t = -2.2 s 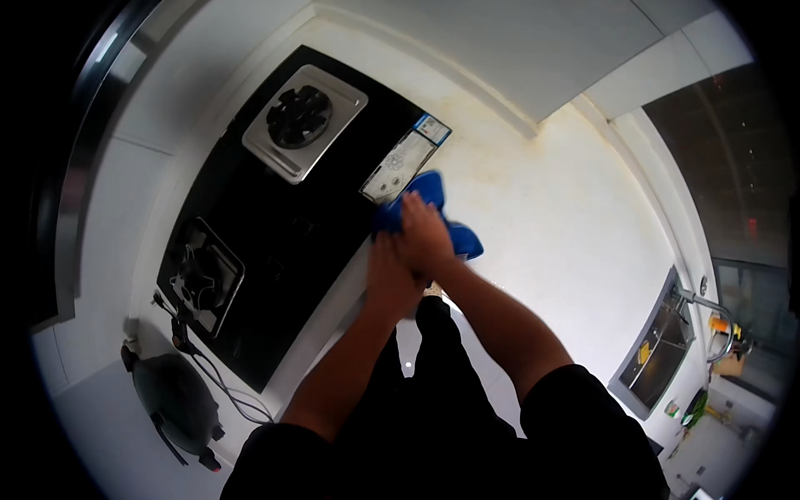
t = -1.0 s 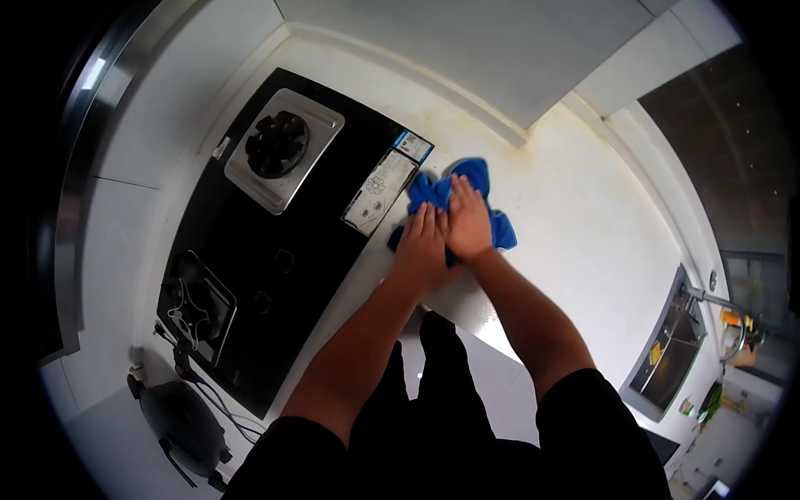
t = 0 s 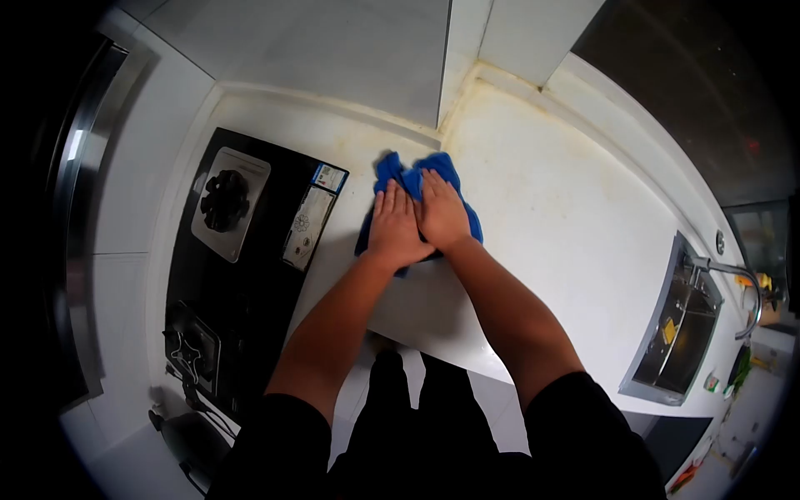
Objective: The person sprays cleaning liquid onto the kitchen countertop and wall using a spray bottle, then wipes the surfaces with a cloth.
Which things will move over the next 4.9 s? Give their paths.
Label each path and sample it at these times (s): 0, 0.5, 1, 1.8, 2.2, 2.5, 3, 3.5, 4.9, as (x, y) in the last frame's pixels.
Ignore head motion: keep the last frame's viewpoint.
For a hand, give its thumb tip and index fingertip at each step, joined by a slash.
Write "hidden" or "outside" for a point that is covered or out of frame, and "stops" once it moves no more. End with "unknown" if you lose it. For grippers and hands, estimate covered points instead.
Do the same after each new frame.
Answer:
blue cloth: (419, 194) (529, 271) (434, 218) (371, 7) (366, 75) outside (367, 71) (358, 56) (285, 56)
left hand: (435, 240)/(414, 192) (526, 309)/(526, 279) (424, 252)/(424, 227) (405, 46)/(396, 10) (402, 93)/(393, 66) outside (403, 102)/(390, 71) (386, 94)/(378, 58) (337, 68)/(320, 50)
right hand: (418, 202)/(425, 177) (529, 284)/(543, 257) (427, 222)/(428, 198) (351, 33)/outside (364, 94)/(361, 68) (302, 1)/outside (355, 94)/(348, 53) (332, 80)/(328, 35) (251, 78)/(243, 37)

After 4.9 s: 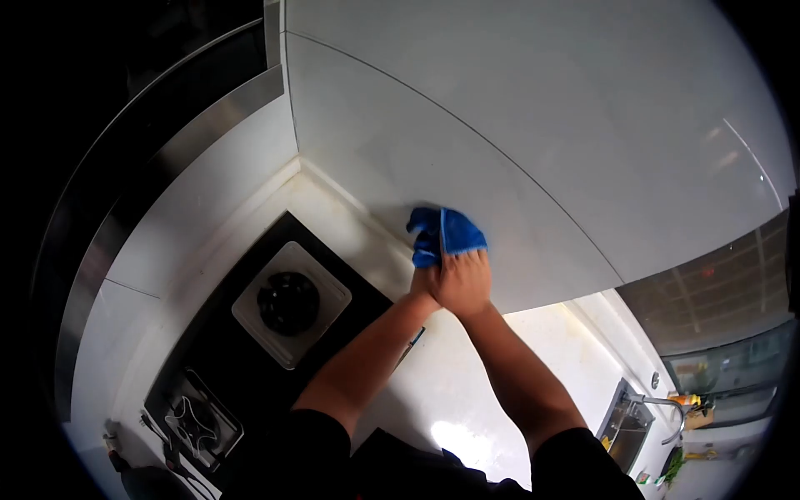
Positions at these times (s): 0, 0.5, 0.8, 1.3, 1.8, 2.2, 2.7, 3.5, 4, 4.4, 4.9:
blue cloth: (444, 234) (455, 220) (541, 164) (606, 173) (621, 178) (734, 171) (527, 295) (578, 263) (479, 318) (474, 312) (427, 279)
left hand: (465, 256)/(454, 227) (474, 255)/(467, 220) (548, 227)/(552, 190) (600, 208)/(611, 180) (624, 195)/(619, 162) unknown
right hand: (430, 256)/(443, 213) (444, 251)/(466, 206) (534, 215)/(578, 170) (592, 242)/(613, 220) (621, 222)/(655, 185) unknown

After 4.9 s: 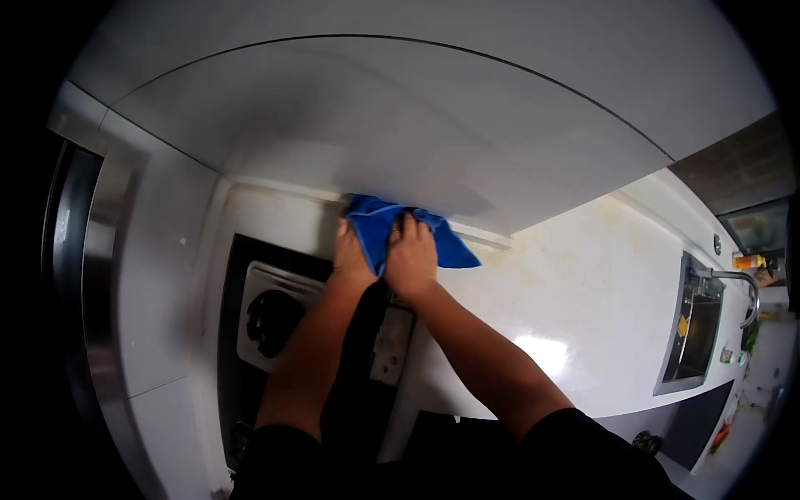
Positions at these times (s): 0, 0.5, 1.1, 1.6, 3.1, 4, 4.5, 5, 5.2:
blue cloth: (394, 232) (358, 224) (460, 250) (538, 280) (670, 294) (607, 312) (593, 297) (783, 193) hidden
left hand: (394, 241)/(391, 212) (366, 232)/(355, 199) (475, 268)/(469, 231) (544, 311)/(543, 274) (681, 286)/(672, 261) (587, 318)/(584, 307) (580, 292)/(561, 277) unknown
right hand: (392, 241)/(398, 219) (361, 237)/(363, 214) (484, 269)/(483, 243) (546, 300)/(558, 267) (706, 281)/(681, 272) (630, 318)/(624, 317) (604, 305)/(608, 292) (765, 260)/(781, 202) unknown

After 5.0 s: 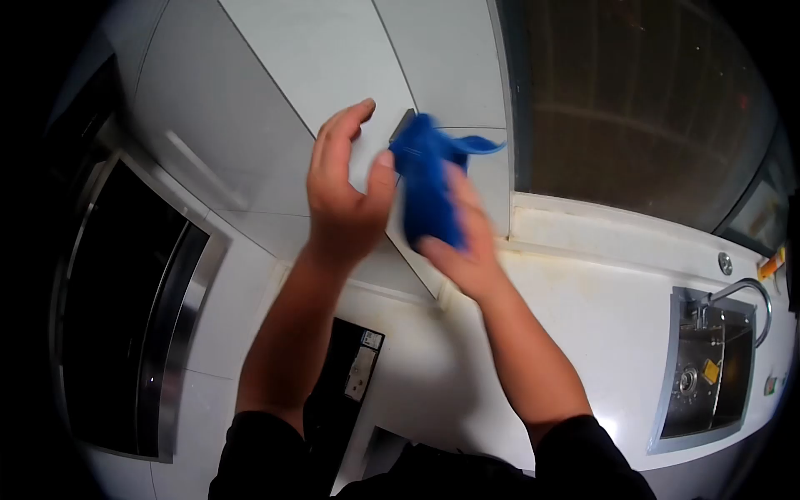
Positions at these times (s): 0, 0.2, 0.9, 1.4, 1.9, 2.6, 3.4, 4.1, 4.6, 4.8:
blue cloth: (431, 181) (386, 136) (411, 225) (437, 252) (442, 258) (450, 217) (452, 255) (445, 12) (469, 100) (481, 167)
left hand: (394, 160)/(379, 116) (379, 176)/(390, 136) (382, 273)/(401, 251) (412, 282)/(425, 258) (417, 290)/(432, 267) (435, 263)/(438, 228) (456, 294)/(460, 279) (482, 80)/(454, 34) (513, 143)/(477, 113) (512, 201)/(489, 178)
right hand: (419, 243)/(429, 191) (366, 182)/(358, 154) (402, 249)/(415, 225) (421, 259)/(433, 241) (428, 269)/(437, 255) (437, 220)/(445, 210) (444, 265)/(448, 257) (441, 25)/(425, 1) (460, 114)/(451, 85) (477, 183)/(468, 160)

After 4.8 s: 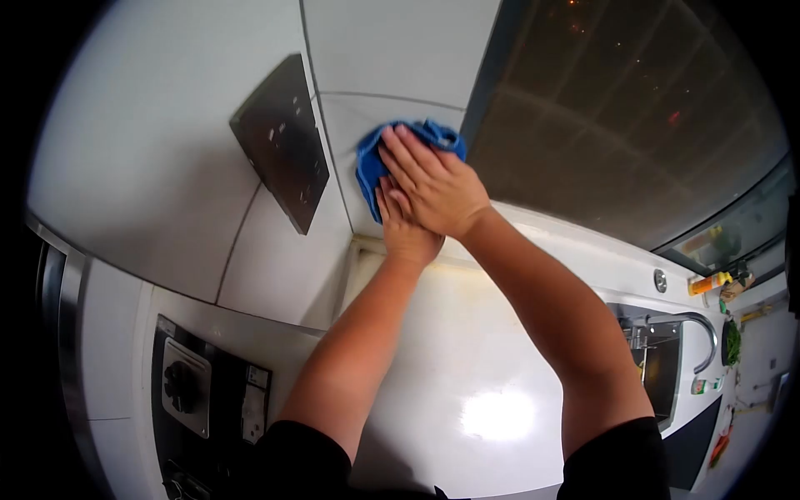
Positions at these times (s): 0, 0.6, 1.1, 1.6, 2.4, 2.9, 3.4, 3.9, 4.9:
blue cloth: (402, 160) (390, 151) (365, 200) (395, 247) (394, 252) (410, 294) (426, 271) (397, 252) (408, 246)
left hand: (439, 209)/(411, 175) (457, 195)/(407, 153) (423, 224)/(385, 195) (442, 276)/(416, 243) (403, 291)/(384, 260) (393, 305)/(391, 285) (378, 283)/(387, 273) (376, 254)/(383, 248) (388, 270)/(392, 245)
right hand: (396, 188)/(387, 149) (388, 171)/(379, 127) (368, 218)/(353, 190) (407, 267)/(402, 246) (379, 266)/(379, 247) (432, 299)/(439, 283) (402, 266)/(409, 259) (372, 261)/(369, 244) (415, 268)/(413, 249)

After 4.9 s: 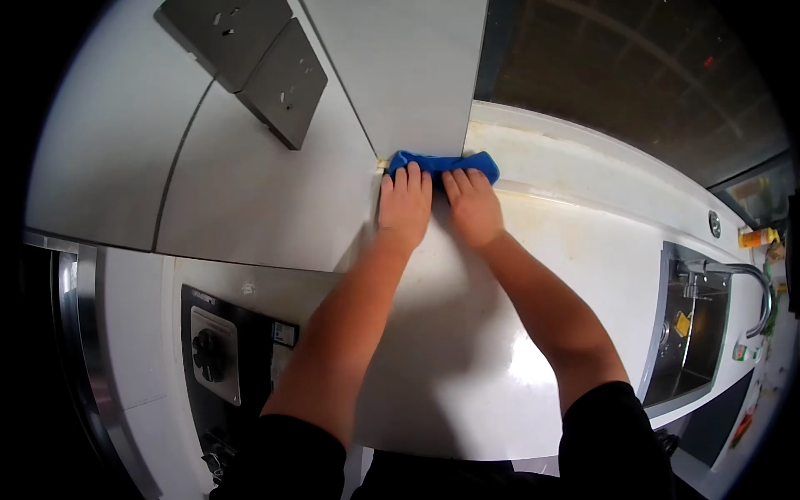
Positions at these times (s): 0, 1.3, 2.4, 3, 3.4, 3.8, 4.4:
blue cloth: (441, 169) (428, 204) (420, 177) (420, 180) (420, 187) (424, 183) (421, 170)
left hand: (421, 199)/(423, 169) (415, 230)/(410, 220) (405, 190)/(394, 169) (402, 193)/(387, 172) (406, 204)/(380, 178) (406, 193)/(379, 168) (413, 192)/(393, 167)
right hand: (453, 193)/(448, 171) (445, 214)/(447, 201) (421, 191)/(424, 170) (431, 194)/(428, 180) (432, 203)/(428, 183) (427, 198)/(426, 172) (418, 179)/(413, 165)

